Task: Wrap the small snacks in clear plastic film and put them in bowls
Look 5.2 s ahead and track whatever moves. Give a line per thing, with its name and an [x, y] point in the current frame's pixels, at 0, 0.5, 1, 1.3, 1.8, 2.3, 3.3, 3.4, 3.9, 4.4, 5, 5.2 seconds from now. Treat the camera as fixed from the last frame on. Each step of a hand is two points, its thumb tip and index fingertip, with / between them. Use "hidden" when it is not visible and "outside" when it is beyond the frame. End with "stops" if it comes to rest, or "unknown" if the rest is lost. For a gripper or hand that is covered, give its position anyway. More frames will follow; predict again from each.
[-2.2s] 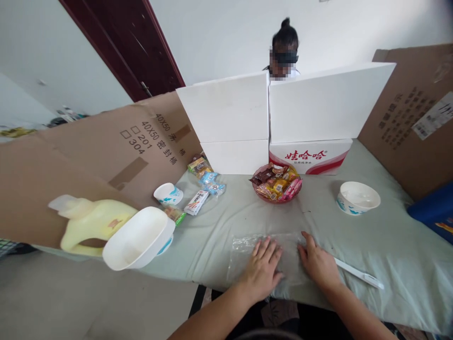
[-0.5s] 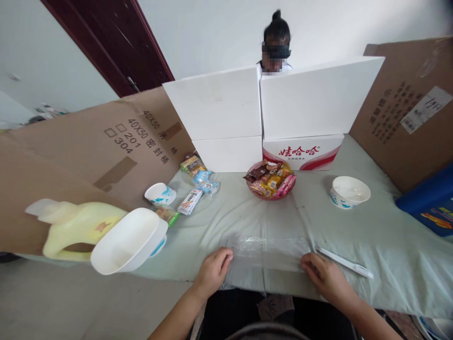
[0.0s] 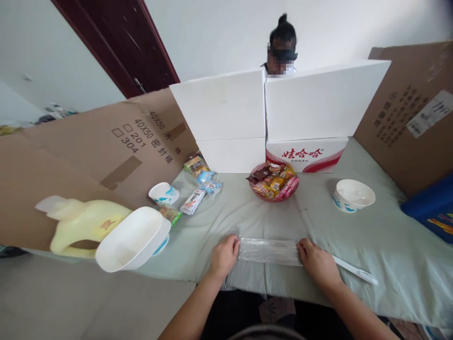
clear plastic film: [268, 251] [263, 250] [272, 252] [270, 254] [260, 252] [287, 254] [287, 248] [286, 248] [287, 247] [289, 249] stops
left hand: [236, 242]/[236, 240] [226, 235]/[227, 232] [273, 273]/[276, 247] [253, 263]/[254, 240] [298, 286]/[291, 260] [297, 295]/[300, 292] [289, 235]/[286, 234] [289, 235]/[286, 234] [289, 233]/[286, 233] [288, 237]/[290, 238] [291, 252]/[292, 251] [287, 258]/[292, 256]
right hand: [300, 245]/[301, 249] [298, 244]/[300, 248] [277, 268]/[272, 245] [289, 266]/[287, 243] [300, 256]/[290, 246] [298, 271]/[286, 263] [294, 261]/[298, 243] [291, 263]/[292, 242] [280, 278]/[276, 262] [284, 275]/[274, 266] [292, 274]/[288, 279] [291, 268]/[288, 274]

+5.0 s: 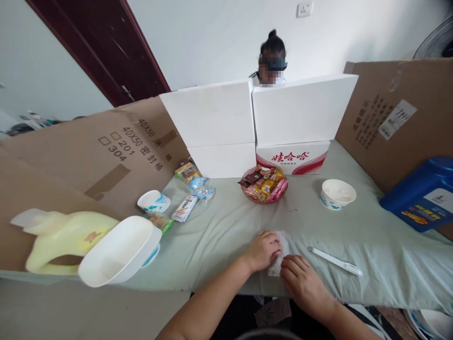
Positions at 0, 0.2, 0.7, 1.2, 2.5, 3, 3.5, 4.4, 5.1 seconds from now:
clear plastic film: [279, 253] [279, 251] [271, 246] [273, 245] [333, 188] hidden hidden hidden hidden
white utility knife: [336, 262] [336, 262] [336, 262] [336, 262] [336, 262] [336, 262] [333, 260] [322, 259] [272, 257]
white snack packet: [185, 209] [185, 209] [185, 209] [185, 209] [185, 209] [185, 209] [195, 207] [265, 253] [265, 248]
left hand: [282, 252]/[284, 251] [278, 257]/[284, 255] [270, 251]/[269, 229] [270, 253]/[276, 252] [265, 249]/[267, 249] [247, 236]/[249, 230] [198, 214]/[194, 207] [273, 270]/[276, 253] [260, 270]/[263, 262]
right hand: [284, 273]/[281, 279] [283, 267]/[281, 273] [277, 241]/[276, 242] [278, 238]/[278, 240] [336, 180]/[336, 182] [328, 174]/[330, 187] [339, 262]/[330, 253] [329, 270]/[322, 257] [282, 264]/[268, 255]

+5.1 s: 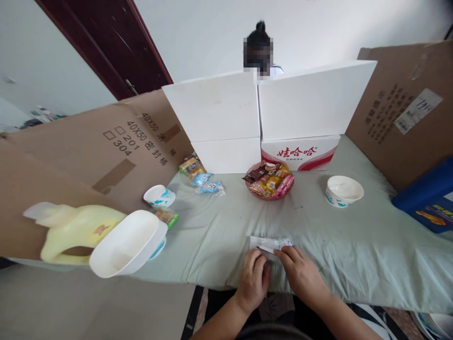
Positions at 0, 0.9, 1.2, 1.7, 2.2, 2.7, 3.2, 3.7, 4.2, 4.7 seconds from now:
white utility knife: [277, 254] [350, 259] stops
white snack packet: [270, 246] [270, 250] [261, 242] [263, 244] [253, 256] [260, 254] [269, 255] [256, 236] [268, 176] [268, 175]
clear plastic film: [270, 246] [270, 248] [260, 238] [260, 240] [251, 254] [249, 253] [256, 253] [252, 265] [252, 259] [265, 266]
left hand: [265, 266]/[269, 259] [270, 274]/[274, 268] [254, 252]/[254, 239] [255, 261]/[266, 248] [263, 274]/[264, 278] [236, 274]/[228, 241] [265, 267]/[265, 243] [253, 253]/[256, 234] [266, 186]/[263, 179] [240, 246]/[242, 235]
right hand: [288, 262]/[273, 252] [294, 258]/[285, 253] [290, 258]/[288, 243] [285, 268]/[283, 274] [262, 261]/[254, 251] [267, 273]/[266, 234] [273, 274]/[274, 233] [273, 275]/[276, 236] [273, 273]/[274, 238] [294, 276]/[294, 242]

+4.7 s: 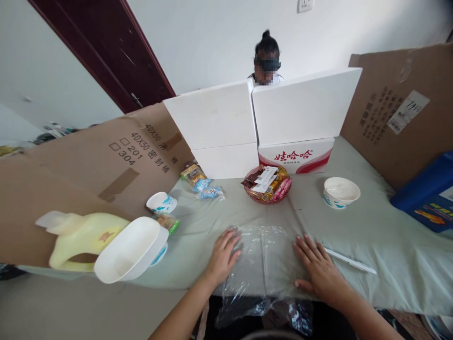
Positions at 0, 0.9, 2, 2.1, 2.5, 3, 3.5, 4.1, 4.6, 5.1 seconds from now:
clear plastic film: [264, 270] [266, 266] [267, 258] [266, 259] [264, 264] [265, 264] [265, 249] [263, 247] [265, 247] [266, 250]
left hand: [239, 251]/[241, 239] [234, 256]/[235, 253] [267, 269]/[261, 241] [259, 266]/[252, 239] [234, 270]/[235, 257] [224, 281]/[231, 285] [228, 245]/[231, 244] [253, 251]/[256, 243] [235, 248]/[225, 234] [299, 287]/[294, 262]
right hand: [294, 280]/[293, 245] [301, 259]/[297, 255] [271, 272]/[273, 243] [274, 274]/[278, 242] [295, 291]/[288, 261] [306, 300]/[298, 283] [298, 243]/[297, 244] [272, 256]/[268, 245] [297, 254]/[293, 242] [299, 263]/[291, 253]

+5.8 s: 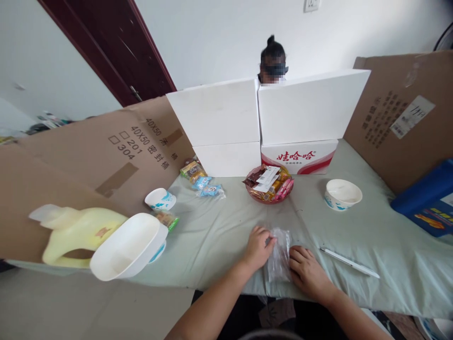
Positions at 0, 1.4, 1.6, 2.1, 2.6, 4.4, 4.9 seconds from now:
white utility knife: [350, 263] [350, 263] [350, 263] [350, 263] [350, 263] [350, 263] [330, 260]
clear plastic film: [279, 254] [277, 253] [276, 254] [272, 239] [271, 238] hidden hidden
left hand: [274, 239]/[274, 241] [276, 249]/[282, 240] [276, 249]/[282, 237] [265, 243]/[271, 223] [270, 243]/[271, 240] [255, 229]/[258, 224] [220, 190]/[214, 186]
right hand: [292, 268]/[287, 269] [284, 277]/[278, 267] [284, 271]/[279, 272] [276, 232]/[275, 234] [275, 229]/[276, 230] [335, 176]/[341, 182] [332, 260]/[328, 256]

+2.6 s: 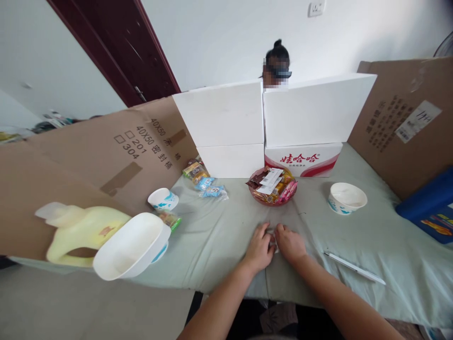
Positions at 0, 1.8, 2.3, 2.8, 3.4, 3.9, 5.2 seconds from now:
white utility knife: [355, 268] [355, 268] [334, 264] [324, 264] [309, 264] [283, 260] [344, 269]
blue snack packet: [214, 192] [214, 192] [216, 191] [220, 195] [266, 245] [270, 243] [265, 248]
left hand: [273, 246]/[274, 242] [258, 231]/[261, 227] [223, 191]/[216, 187] [227, 200]/[222, 193] [260, 241]/[257, 237] [281, 284]/[267, 249] [240, 246]/[236, 252]
right hand: [278, 232]/[279, 232] [340, 179]/[345, 185] [336, 265]/[332, 261] unknown

